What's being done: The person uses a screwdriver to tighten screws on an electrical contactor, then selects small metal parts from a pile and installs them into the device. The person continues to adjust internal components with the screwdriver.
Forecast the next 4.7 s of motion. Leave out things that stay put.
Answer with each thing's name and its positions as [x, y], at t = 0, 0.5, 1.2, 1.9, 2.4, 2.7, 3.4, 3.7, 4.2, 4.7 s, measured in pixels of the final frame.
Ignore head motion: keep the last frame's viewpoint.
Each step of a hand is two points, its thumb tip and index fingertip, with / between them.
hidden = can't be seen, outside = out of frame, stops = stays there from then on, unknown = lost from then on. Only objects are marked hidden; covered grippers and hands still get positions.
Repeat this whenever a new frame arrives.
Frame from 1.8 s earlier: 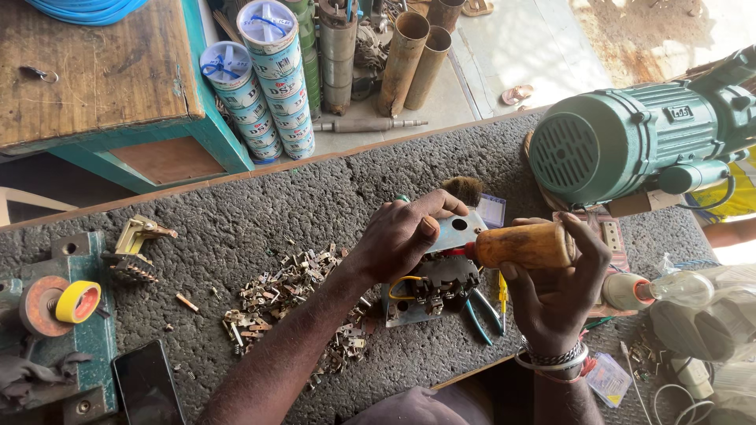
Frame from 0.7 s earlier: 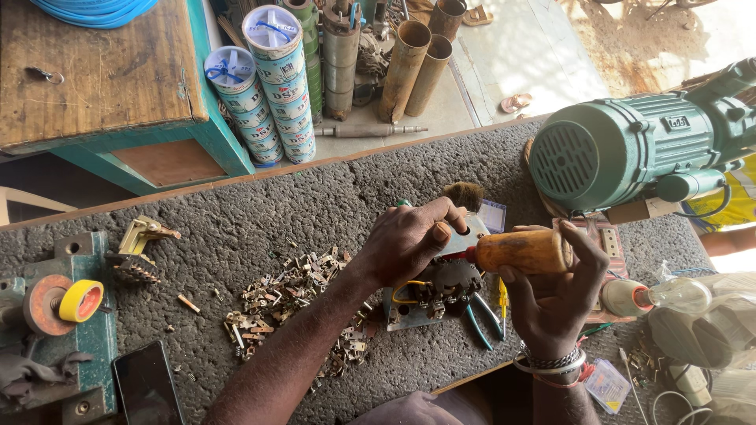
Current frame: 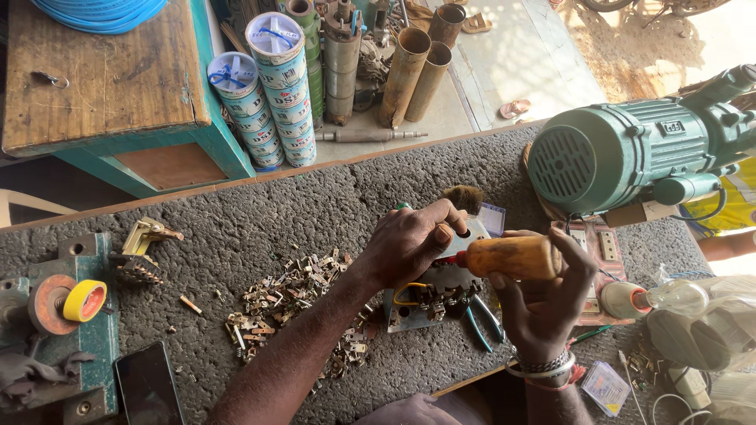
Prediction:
metal contactor box with yellow wires: [437, 276] [432, 278] [441, 270] [450, 271] [450, 278] [450, 286] [443, 278] [444, 275] [440, 284] [345, 262]
long yellow screwdriver with green handle: hidden hidden hidden [489, 297] [489, 297] [489, 297] [492, 290] [522, 330] [672, 395] [529, 334]
brown oil bottle with red nozzle: [509, 257] [500, 256] [682, 263] [676, 232] outside stops
left hand: [445, 235]/[456, 230] [444, 236]/[456, 230] [439, 223]/[452, 224] [433, 231]/[433, 230] [470, 255]/[457, 228] [466, 258]/[461, 227] [460, 254]/[459, 218] [461, 248]/[458, 214] [454, 236]/[456, 210] [338, 235]/[345, 186]
right hand: [497, 273]/[555, 233] [488, 272]/[544, 231] [662, 298]/[658, 268] [622, 237]/[638, 216] outside [504, 270]/[525, 283] [485, 287]/[491, 287] [553, 384]/[545, 387] [606, 396]/[590, 359] [509, 386]/[507, 346]

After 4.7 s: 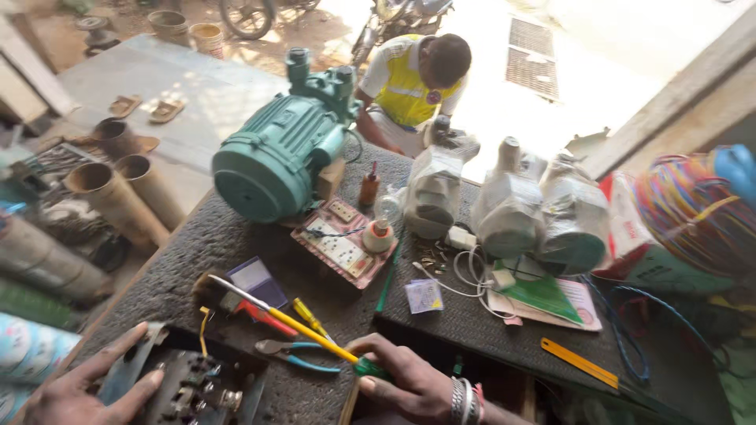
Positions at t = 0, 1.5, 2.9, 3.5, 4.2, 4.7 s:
metal contactor box with yellow wires: [189, 384] [232, 296] stops
long yellow screwdriver with green handle: [317, 339] [310, 337] [324, 347] [322, 346] [330, 347] [324, 347]
left hand: [160, 367]/[145, 318] [221, 308]/[228, 240] [215, 276]/[231, 255] stops
right hand: [363, 382]/[348, 350] [374, 361]/[357, 338] [390, 363]/[365, 349] [388, 358]/[363, 346] [389, 356]/[368, 344] [388, 360]/[362, 352]

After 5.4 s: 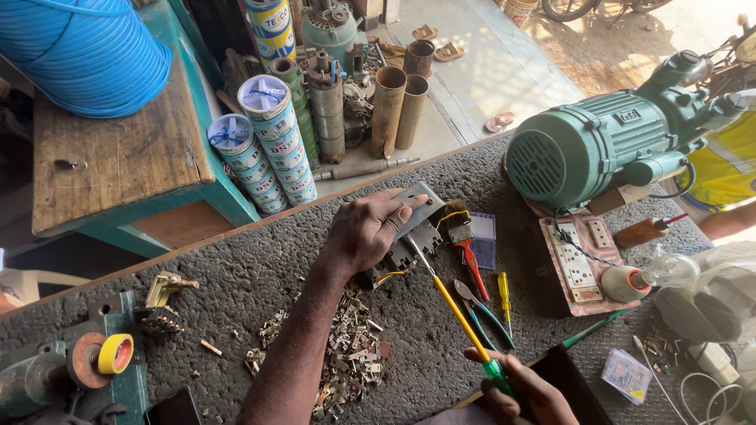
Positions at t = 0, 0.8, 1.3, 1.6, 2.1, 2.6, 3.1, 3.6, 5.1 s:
right hand: [508, 356]/[468, 353] [488, 374]/[490, 334] [494, 369]/[490, 340] [496, 371]/[489, 339] [492, 368]/[488, 339] [496, 370]/[491, 339] [497, 370]/[502, 336] [504, 370]/[504, 340] [496, 375]/[494, 340]

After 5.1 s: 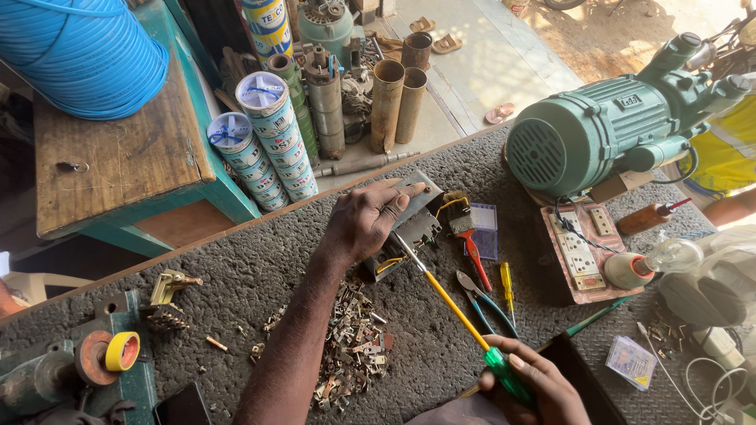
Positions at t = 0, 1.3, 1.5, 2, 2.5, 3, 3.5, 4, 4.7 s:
right hand: [498, 367]/[495, 332] [491, 371]/[477, 339] [506, 364]/[499, 329] [495, 360]/[483, 328] [486, 364]/[472, 333] [499, 364]/[492, 329] [508, 364]/[502, 329] [504, 368]/[484, 347] [506, 377]/[506, 344]

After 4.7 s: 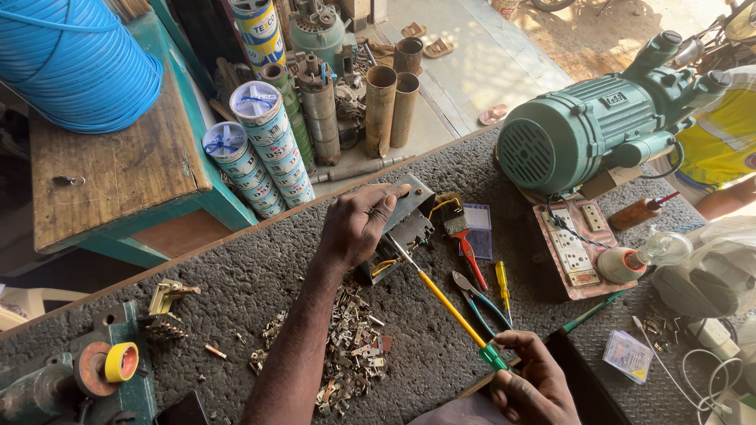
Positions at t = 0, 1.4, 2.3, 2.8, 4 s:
metal contactor box with yellow wires: [399, 227] [397, 232] [433, 288] [426, 292] [418, 285]
long yellow screwdriver with green handle: [456, 314] [463, 320] [556, 347] [596, 343] [497, 264]
left hand: [393, 195]/[405, 187] [397, 240]/[383, 204] [392, 232]/[397, 234] [384, 229]/[392, 231] [400, 317]/[403, 314]
right hand: [500, 374]/[500, 342] [513, 385]/[504, 341] outside/[604, 393] [576, 345]/[580, 323] [491, 265]/[497, 249]

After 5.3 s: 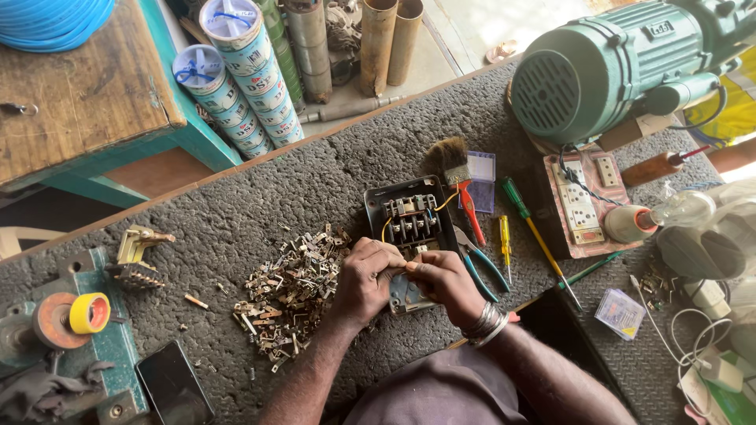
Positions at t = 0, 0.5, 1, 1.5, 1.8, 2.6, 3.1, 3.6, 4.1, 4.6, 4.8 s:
metal contactor box with yellow wires: [411, 236] [411, 236] [411, 236] [411, 236] [411, 236] [411, 236] [416, 248] [417, 250] [402, 213] [393, 217] [395, 227]
long yellow screwdriver with green handle: [540, 240] [540, 240] [540, 240] [540, 240] [540, 240] [518, 202] [516, 192] [565, 172] [473, 136] [468, 165] [470, 174]
left hand: [395, 264]/[402, 265] [403, 262]/[405, 258] [406, 263]/[409, 263] [397, 262]/[408, 261] [415, 266]/[410, 267] [391, 234]/[391, 225] [390, 197]/[392, 192] [391, 202]/[393, 200] [431, 179]/[442, 167] [426, 192]/[438, 179] [429, 200]/[440, 187]
right hand: [410, 264]/[409, 275] [421, 283]/[415, 253] [421, 262]/[418, 279] [416, 270]/[422, 265] [435, 258]/[427, 281] [529, 213]/[531, 190] [516, 209]/[526, 173] [610, 170]/[654, 153] [498, 151]/[560, 116] [489, 165]/[509, 150] [492, 176]/[510, 153]

